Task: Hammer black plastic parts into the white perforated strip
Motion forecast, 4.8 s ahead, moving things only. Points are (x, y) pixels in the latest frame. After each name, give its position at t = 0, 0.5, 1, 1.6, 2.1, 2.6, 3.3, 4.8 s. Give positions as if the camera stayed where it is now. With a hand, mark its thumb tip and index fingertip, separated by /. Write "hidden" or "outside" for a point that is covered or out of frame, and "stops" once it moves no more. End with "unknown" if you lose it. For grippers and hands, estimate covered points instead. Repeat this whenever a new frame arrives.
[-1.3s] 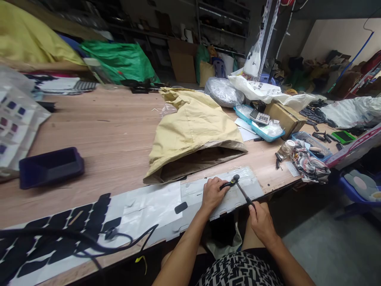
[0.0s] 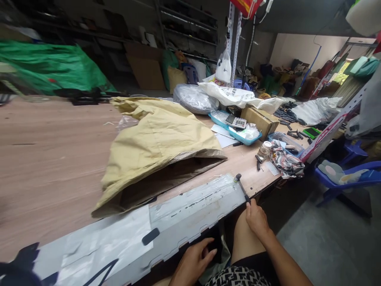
small hammer with black grip: (243, 189) (243, 189) (243, 189) (244, 191) (226, 197) (219, 203) (243, 187) (244, 187)
black plastic part: hidden hidden hidden (208, 193) (207, 193) (206, 194) (216, 215) hidden
left hand: (214, 248)/(215, 240) (199, 162)/(197, 164) unknown
right hand: (249, 204)/(249, 207) (249, 204)/(249, 207) (249, 204)/(249, 206) (248, 203)/(246, 208) (235, 212)/(233, 213) (230, 216)/(230, 218) (248, 201)/(249, 205) (249, 202)/(249, 204)

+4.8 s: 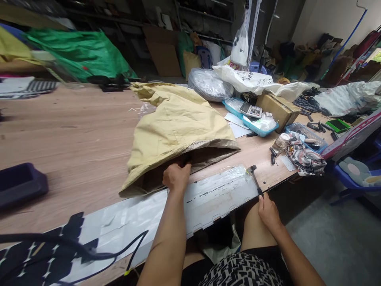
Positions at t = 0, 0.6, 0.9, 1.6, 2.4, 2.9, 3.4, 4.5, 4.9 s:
small hammer with black grip: (257, 181) (256, 181) (246, 189) (237, 195) (257, 180) (257, 179) (257, 180) (239, 192) (234, 195)
left hand: (190, 161)/(186, 163) (219, 191)/(219, 187) (219, 190)/(219, 186) (219, 191)/(220, 187) (221, 195)/(220, 192) (220, 212)/(219, 203) (197, 158)/(191, 159) (217, 191)/(217, 188) (218, 192)/(218, 189)
right hand: (261, 197)/(261, 199) (261, 197)/(260, 200) (254, 205)/(252, 209) (246, 210)/(246, 215) (263, 195)/(263, 197) (262, 195)/(263, 197) (262, 196)/(262, 197) (249, 210)/(247, 212) (245, 212)/(244, 215)

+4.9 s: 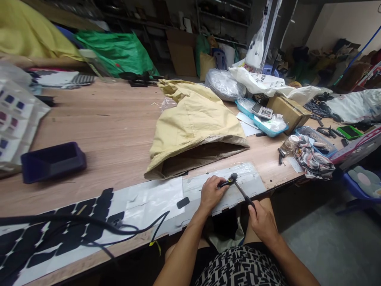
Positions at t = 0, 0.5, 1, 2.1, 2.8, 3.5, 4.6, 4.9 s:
small hammer with black grip: (241, 190) (252, 182) (261, 180) (260, 181) (260, 181) (257, 183) (242, 190) (239, 191)
black plastic part: (226, 183) (228, 183) (227, 210) hidden hidden hidden hidden hidden
black plastic part: hidden hidden hidden hidden (227, 164) (230, 181) stops
left hand: (226, 185)/(226, 182) (226, 185)/(226, 182) (228, 210)/(228, 207) (245, 147)/(238, 148) (226, 166)/(224, 164) (227, 184)/(227, 181) stops
right hand: (251, 206)/(250, 209) (259, 198)/(259, 200) (264, 196)/(265, 199) (264, 197)/(263, 200) (265, 197)/(263, 198) (262, 198)/(259, 202) (251, 205)/(250, 208) (249, 206)/(249, 209)

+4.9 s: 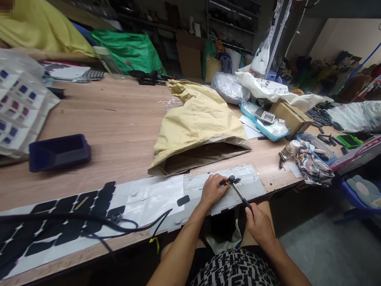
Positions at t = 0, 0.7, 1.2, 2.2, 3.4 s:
small hammer with black grip: (239, 193) (267, 182) (268, 181) (267, 182) (245, 188)
black plastic part: (229, 181) (230, 202) hidden hidden hidden
black plastic part: hidden hidden hidden (229, 163) (229, 178)
left hand: (228, 184)/(228, 182) (226, 204)/(226, 201) (234, 173)/(233, 170) (228, 165)/(226, 166) (229, 181)/(229, 178)
right hand: (248, 208)/(247, 211) (270, 198)/(269, 201) (270, 198)/(268, 201) (269, 198)/(268, 199) (252, 202)/(252, 202)

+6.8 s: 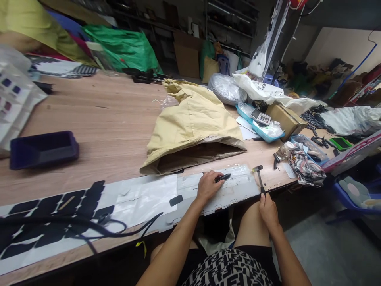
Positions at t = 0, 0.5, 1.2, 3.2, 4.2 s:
small hammer with black grip: (261, 180) (248, 184) (237, 189) (260, 183) (246, 189)
left hand: (223, 179)/(224, 176) (223, 184)/(225, 180) (224, 183)/(226, 179) (210, 149)/(207, 150) (224, 186)/(225, 183)
right hand: (263, 196)/(262, 199) (254, 201)/(253, 205) (245, 205)/(245, 209) (262, 198)/(262, 202) (252, 205)/(250, 208)

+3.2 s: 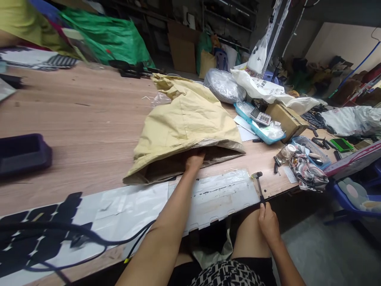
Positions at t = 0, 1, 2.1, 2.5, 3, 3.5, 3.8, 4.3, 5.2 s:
small hammer with black grip: (260, 188) (245, 196) (254, 191) (261, 188) (262, 187) (262, 188) (262, 188) (259, 191) (233, 206)
black plastic part: hidden (220, 192) (221, 190) (224, 209) hidden hidden hidden hidden hidden
black plastic part: hidden hidden hidden hidden hidden hidden (202, 165) (219, 192) (217, 192)
left hand: (206, 152)/(203, 153) (222, 193)/(223, 189) (221, 193)/(223, 188) (224, 211)/(226, 206) (210, 174)/(207, 171) (197, 149)/(184, 151) (205, 168)/(201, 168) (219, 194)/(219, 190) (219, 193)/(220, 190)
right hand: (262, 205)/(261, 209) (252, 215)/(250, 217) (258, 208)/(257, 211) (264, 205)/(264, 209) (264, 205)/(264, 209) (264, 206)/(263, 209) (264, 205)/(263, 209) (260, 208)/(258, 212) (242, 221)/(242, 223)

